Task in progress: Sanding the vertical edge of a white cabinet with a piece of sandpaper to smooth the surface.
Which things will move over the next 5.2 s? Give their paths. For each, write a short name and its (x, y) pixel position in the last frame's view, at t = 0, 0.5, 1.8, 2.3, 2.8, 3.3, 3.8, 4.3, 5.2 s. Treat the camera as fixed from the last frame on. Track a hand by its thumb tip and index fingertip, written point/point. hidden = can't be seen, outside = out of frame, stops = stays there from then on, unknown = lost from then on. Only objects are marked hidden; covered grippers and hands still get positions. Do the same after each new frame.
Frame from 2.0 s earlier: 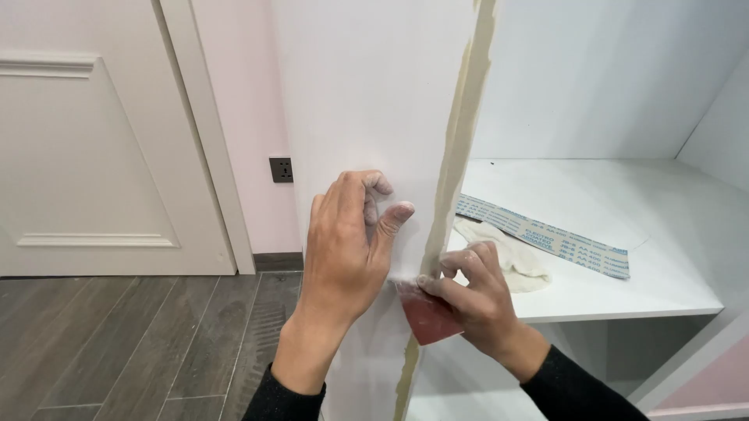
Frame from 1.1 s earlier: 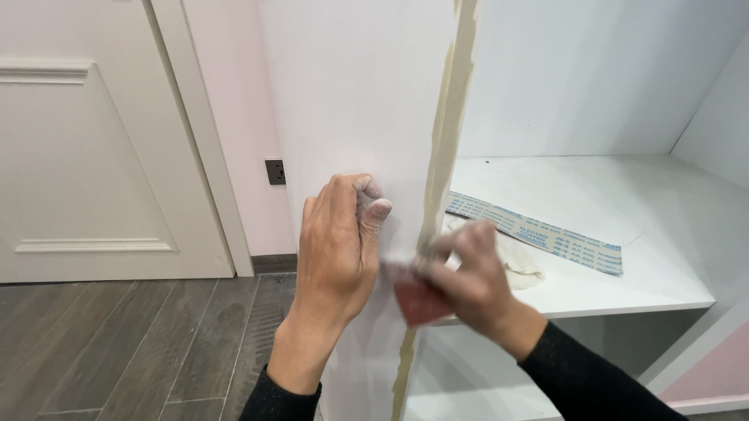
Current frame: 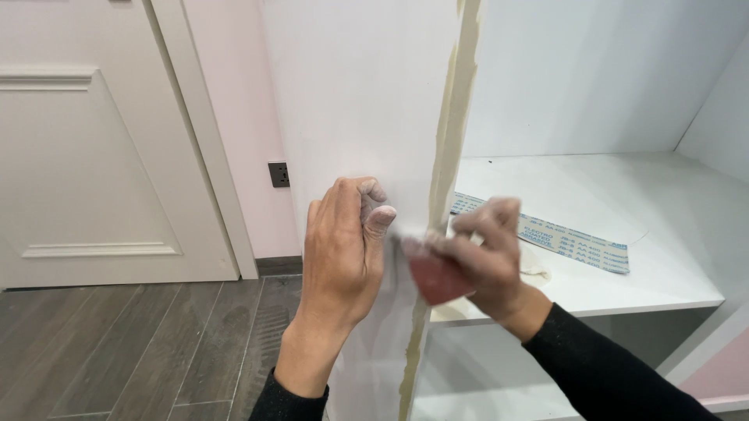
small red sandpaper piece: (437, 274) (445, 260) (519, 230) (472, 253) (455, 278) (439, 302) (447, 261) (433, 269) (441, 258)
right hand: (423, 242)/(429, 249) (425, 236)/(441, 240) (474, 214)/(493, 217) (445, 237)/(451, 230) (435, 246)/(451, 251) (427, 268)/(437, 278) (434, 226)/(445, 231) (437, 235)/(450, 247) (438, 225)/(459, 242)

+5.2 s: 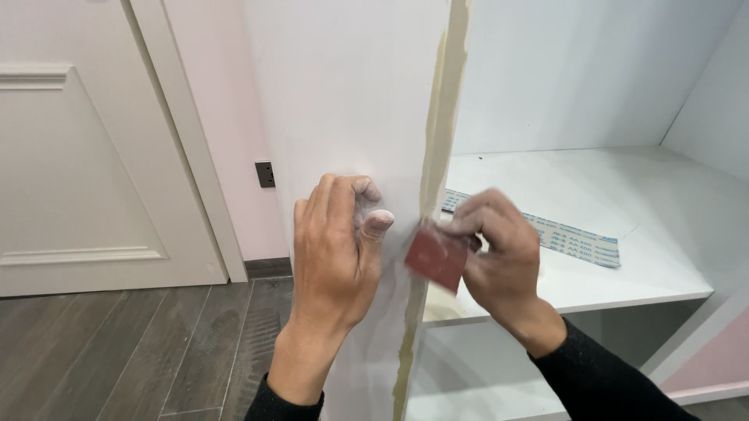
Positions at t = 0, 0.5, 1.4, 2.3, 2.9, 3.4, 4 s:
small red sandpaper piece: (437, 257) (433, 289) (434, 293) (435, 286) (441, 294) (451, 270) (444, 264)
right hand: (433, 223)/(455, 240) (428, 261)/(439, 267) (423, 270)/(432, 269) (432, 254)/(444, 260) (431, 266)/(445, 270) (434, 250)/(452, 252) (431, 237)/(447, 257)

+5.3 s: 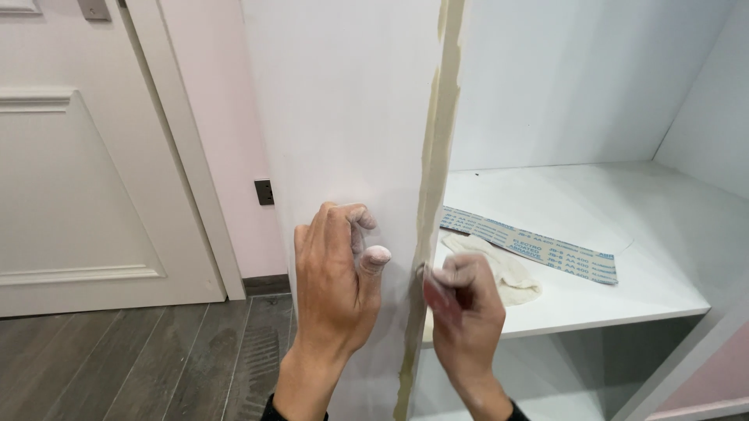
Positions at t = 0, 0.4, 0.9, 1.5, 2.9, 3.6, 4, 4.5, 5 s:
small red sandpaper piece: (440, 298) (436, 324) (451, 264) (442, 285) (449, 263) (427, 313) (427, 334) (445, 287) (430, 334)
left hand: (377, 252)/(374, 230) (375, 252)/(373, 231) (381, 253)/(378, 231) (377, 249)/(376, 232) (370, 249)/(376, 232) (368, 254)/(379, 234) (370, 257)/(382, 245) (383, 263)/(390, 244) (381, 259)/(385, 253)
right hand: (430, 273)/(444, 298) (425, 297)/(439, 314) (432, 239)/(452, 257) (430, 270)/(446, 290) (428, 240)/(448, 248) (416, 284)/(440, 288) (418, 298)/(437, 312) (433, 263)/(456, 267) (410, 302)/(431, 306)

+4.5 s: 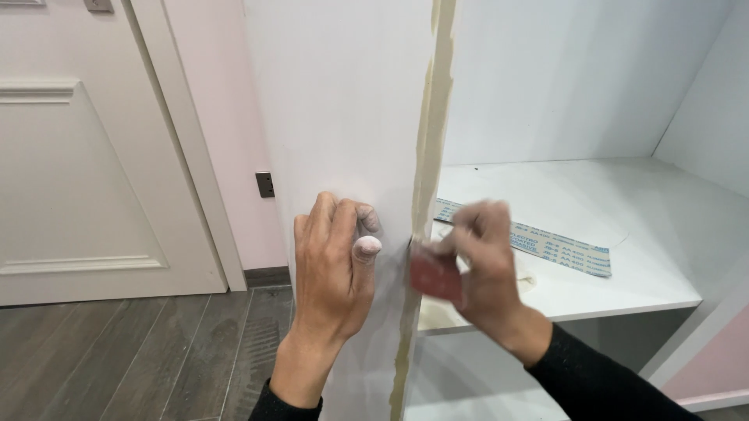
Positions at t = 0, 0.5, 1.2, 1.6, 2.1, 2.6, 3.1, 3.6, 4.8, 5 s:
small red sandpaper piece: (434, 274) (418, 319) (438, 284) (519, 228) (501, 205) (493, 199) (477, 201) (460, 202) (441, 227) (437, 226)
left hand: (369, 246)/(380, 231) (367, 242)/(374, 239) (373, 242)/(375, 237) (385, 222)/(374, 206) (439, 243)/(437, 212) (430, 232)/(444, 219) (415, 227)/(433, 223) (410, 235)/(424, 239) (459, 243)/(441, 220) (445, 236)/(439, 215)
right hand: (423, 251)/(445, 255) (399, 288)/(420, 292) (412, 268)/(441, 270) (463, 202)/(490, 220) (442, 219)/(451, 225) (473, 212)/(464, 243) (457, 211)/(446, 229) (450, 214)/(431, 230) (463, 231)/(472, 209) (451, 230)/(457, 215)

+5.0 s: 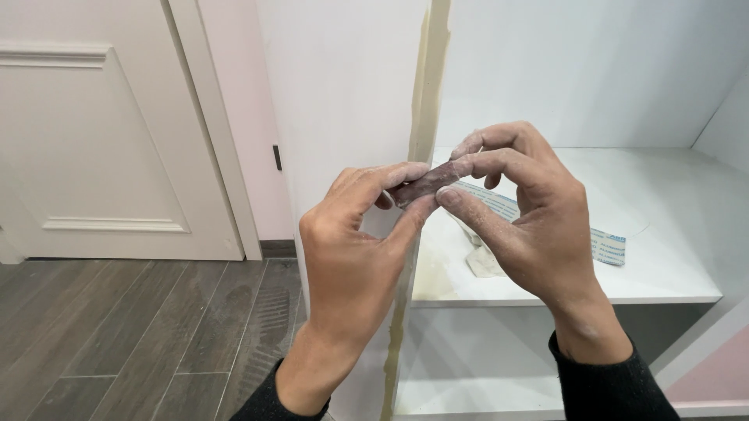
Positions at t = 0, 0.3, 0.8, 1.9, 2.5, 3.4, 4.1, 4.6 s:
small red sandpaper piece: (428, 184) (431, 173) (422, 186) (391, 183) (405, 185) (389, 193) (423, 197) (456, 193)
left hand: (435, 194)/(429, 170) (434, 191)/(424, 178) (422, 189)/(406, 159) (393, 166)/(362, 148) (394, 166)/(381, 172) (384, 191)/(360, 179) (419, 193)/(416, 171) (434, 211)/(423, 198)
right hand: (445, 190)/(451, 175) (441, 191)/(447, 186) (433, 210)/(450, 197) (404, 177)/(402, 187) (415, 168)/(421, 187) (400, 217)/(449, 201) (432, 183)/(430, 186) (454, 176)/(449, 195)

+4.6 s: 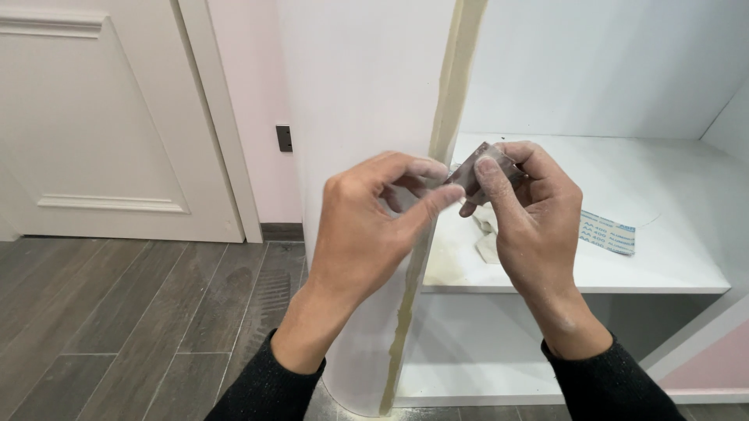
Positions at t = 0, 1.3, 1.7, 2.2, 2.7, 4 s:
small red sandpaper piece: (482, 173) (437, 213) (431, 210) (432, 217) (426, 248) (437, 229)
left hand: (460, 191)/(448, 178) (404, 243)/(394, 144) (401, 240)/(397, 145) (398, 234)/(400, 145) (393, 231)/(400, 145) (401, 200)/(408, 151)
right hand: (481, 156)/(475, 175) (433, 215)/(444, 204) (425, 210)/(437, 204) (428, 216)/(440, 207) (426, 253)/(433, 244) (424, 226)/(434, 218)

